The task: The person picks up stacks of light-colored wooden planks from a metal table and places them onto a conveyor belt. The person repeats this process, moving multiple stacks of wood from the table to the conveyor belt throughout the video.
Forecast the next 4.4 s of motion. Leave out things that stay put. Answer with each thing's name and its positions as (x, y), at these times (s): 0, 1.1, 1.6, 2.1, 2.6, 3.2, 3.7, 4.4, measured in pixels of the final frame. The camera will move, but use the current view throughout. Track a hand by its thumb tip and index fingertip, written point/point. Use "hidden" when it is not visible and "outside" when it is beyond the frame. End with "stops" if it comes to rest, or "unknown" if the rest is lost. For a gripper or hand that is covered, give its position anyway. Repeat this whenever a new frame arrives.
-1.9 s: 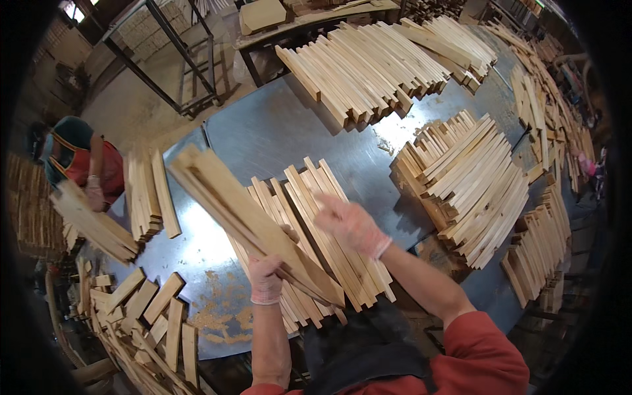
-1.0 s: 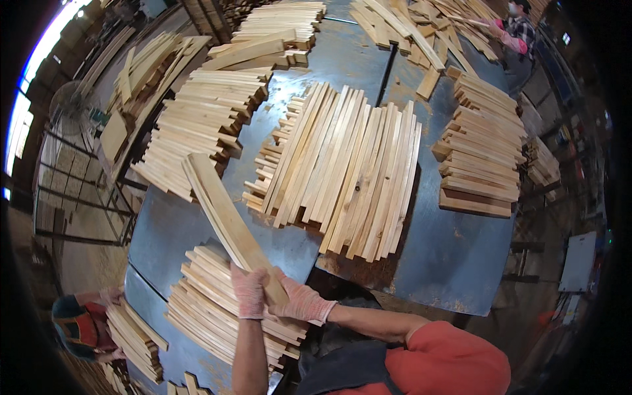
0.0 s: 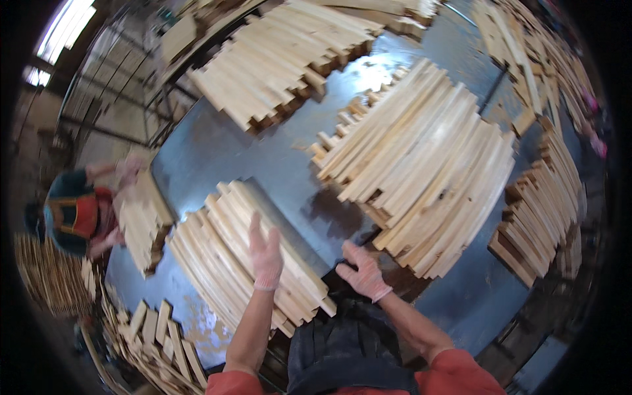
stack of light wooden planks: (245, 259) (261, 284) (251, 341) outside outside outside outside hidden
left hand: (274, 229)/(254, 214) (243, 310)/(243, 298) (256, 372)/(247, 358) outside outside outside outside unknown
right hand: (340, 270)/(347, 246) (310, 261)/(311, 249) (297, 299)/(292, 282) (249, 391)/(240, 378) outside outside outside outside

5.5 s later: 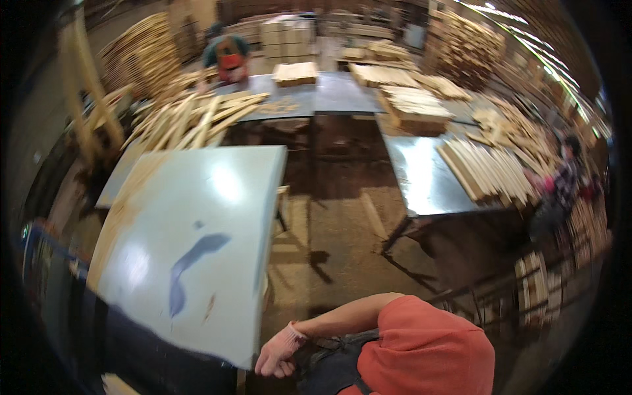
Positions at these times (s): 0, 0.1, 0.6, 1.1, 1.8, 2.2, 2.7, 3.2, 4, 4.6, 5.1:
stack of light wooden planks: (375, 75) (375, 75) (375, 75) (375, 75) (375, 75) (375, 75) (375, 75) (375, 75) (374, 75) (364, 75) (349, 84)
left hand: (281, 364)/(289, 367) (289, 353)/(295, 358) (306, 289)/(307, 299) (309, 238)/(308, 248) (303, 189)/(303, 195) (302, 161)/(304, 163) (323, 110)/(324, 114) (347, 90)/(345, 93) (355, 77)/(355, 79) (345, 79)/(341, 80) (327, 93)/(322, 94)
right hand: (269, 373)/(276, 370) (299, 312)/(304, 314) (402, 300)/(404, 305) (405, 257)/(404, 263) (380, 171)/(380, 182) (354, 130)/(356, 138) (363, 97)/(362, 99) (396, 88)/(406, 91) (399, 86)/(405, 91) (379, 80)/(383, 86) (368, 94)/(375, 101)

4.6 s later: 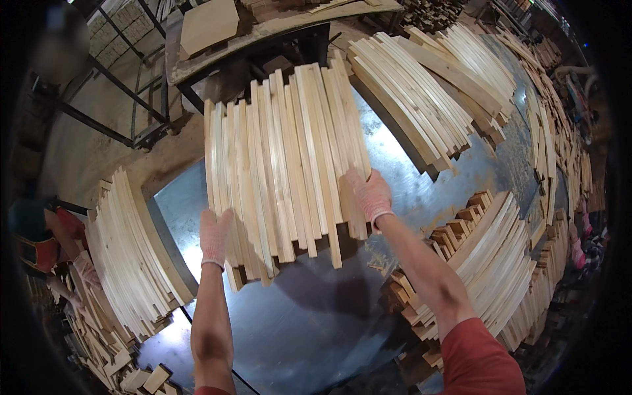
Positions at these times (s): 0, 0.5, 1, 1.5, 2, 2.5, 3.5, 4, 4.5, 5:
stack of light wooden planks: (284, 168) (272, 288) (299, 353) (300, 355) (317, 368) outside hidden outside hidden hidden
left hand: (228, 213)/(220, 209) (236, 334)/(226, 337) (253, 385)/(245, 377) (245, 372)/(237, 356) (266, 387)/(264, 377) outside unknown
right hand: (350, 173)/(363, 175) (345, 290)/(363, 279) (376, 349)/(376, 340) (368, 336)/(377, 317) (376, 354)/(374, 341) outside/(346, 384) unknown

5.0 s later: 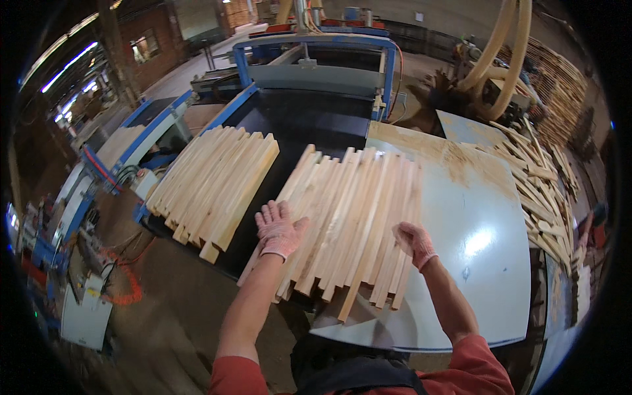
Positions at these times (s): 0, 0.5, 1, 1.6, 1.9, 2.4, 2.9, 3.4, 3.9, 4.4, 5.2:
stack of light wooden planks: (341, 225) (322, 221) (308, 215) (302, 212) (300, 221) (312, 219) (313, 220) (309, 217) (328, 128) stops
small bundle of wooden planks: hidden (369, 217) (375, 222) (393, 226) (393, 226) (393, 226) (393, 226) (393, 226) (389, 238) (386, 232) (380, 240)
left hand: (305, 218)/(281, 201) (269, 214)/(246, 196) (330, 246)/(325, 216) (328, 250)/(328, 220) (226, 225)/(220, 202) (152, 194)/(136, 182) (144, 194)/(136, 180) (147, 199)/(135, 186) (145, 190)/(137, 177) (188, 279)/(190, 276) (232, 309)/(231, 313)
right hand: (404, 225)/(402, 225) (356, 205)/(384, 191) (360, 209)/(374, 197) (348, 222)/(361, 207) (351, 239)/(363, 224) (366, 232)/(371, 228) (352, 230)/(363, 226) (347, 230)/(355, 225) (364, 254)/(380, 241) (369, 255)/(384, 235) (289, 351)/(306, 350)

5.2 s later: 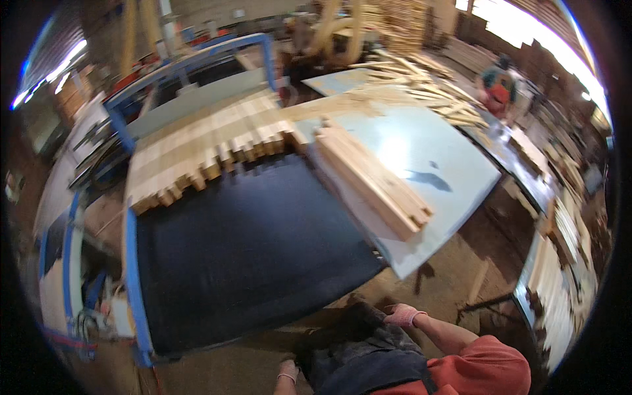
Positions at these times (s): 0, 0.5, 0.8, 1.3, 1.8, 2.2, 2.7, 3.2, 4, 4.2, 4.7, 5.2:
stack of light wooden planks: hidden (543, 279) (543, 279) (543, 279) (543, 279) (543, 279) (544, 283) (541, 278) (540, 276) (537, 277) (534, 271) (525, 236)
left hand: (293, 355)/(294, 359) (320, 338)/(313, 339) (356, 324)/(346, 324) (412, 285)/(406, 289) (454, 267)/(451, 267) (505, 265)/(501, 266) (527, 273)/(521, 274) (525, 256)/(519, 259) (528, 253)/(519, 256) (521, 262)/(512, 267) (513, 271)/(507, 274) (502, 243)/(496, 242)
right hand: (383, 322)/(387, 312) (415, 355)/(414, 356) (433, 358)/(432, 361) (443, 360)/(440, 361) (469, 351)/(466, 351) (527, 328)/(524, 340) (536, 335)/(534, 345) (536, 322)/(532, 327) (546, 295)/(541, 298) (542, 298)/(536, 300) (541, 291)/(537, 288) (552, 243)/(544, 238)

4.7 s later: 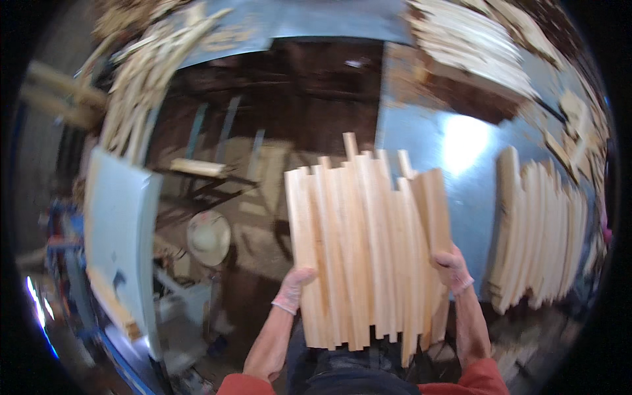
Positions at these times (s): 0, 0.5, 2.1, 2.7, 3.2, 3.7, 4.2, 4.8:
small bundle of wooden planks: (114, 304) (114, 304) (108, 310) (115, 319) (131, 371) (138, 393) hidden hidden
stack of light wooden planks: (367, 255) (192, 291) (95, 270) (98, 297) (111, 359) (121, 377) (115, 364) (90, 358)
left hand: (310, 272)/(318, 262) (183, 311)/(194, 294) (106, 313)/(103, 322) (111, 325)/(109, 329) (129, 375)/(128, 380) (129, 383)/(132, 390) (122, 376)/(123, 376) (191, 390)/(197, 385)
right hand: (438, 258)/(432, 240) (271, 293)/(275, 250) (93, 231)/(105, 224) (96, 254)/(107, 244) (112, 334)/(114, 326) (119, 361)/(123, 353) (140, 378)/(143, 375) outside/(232, 386)

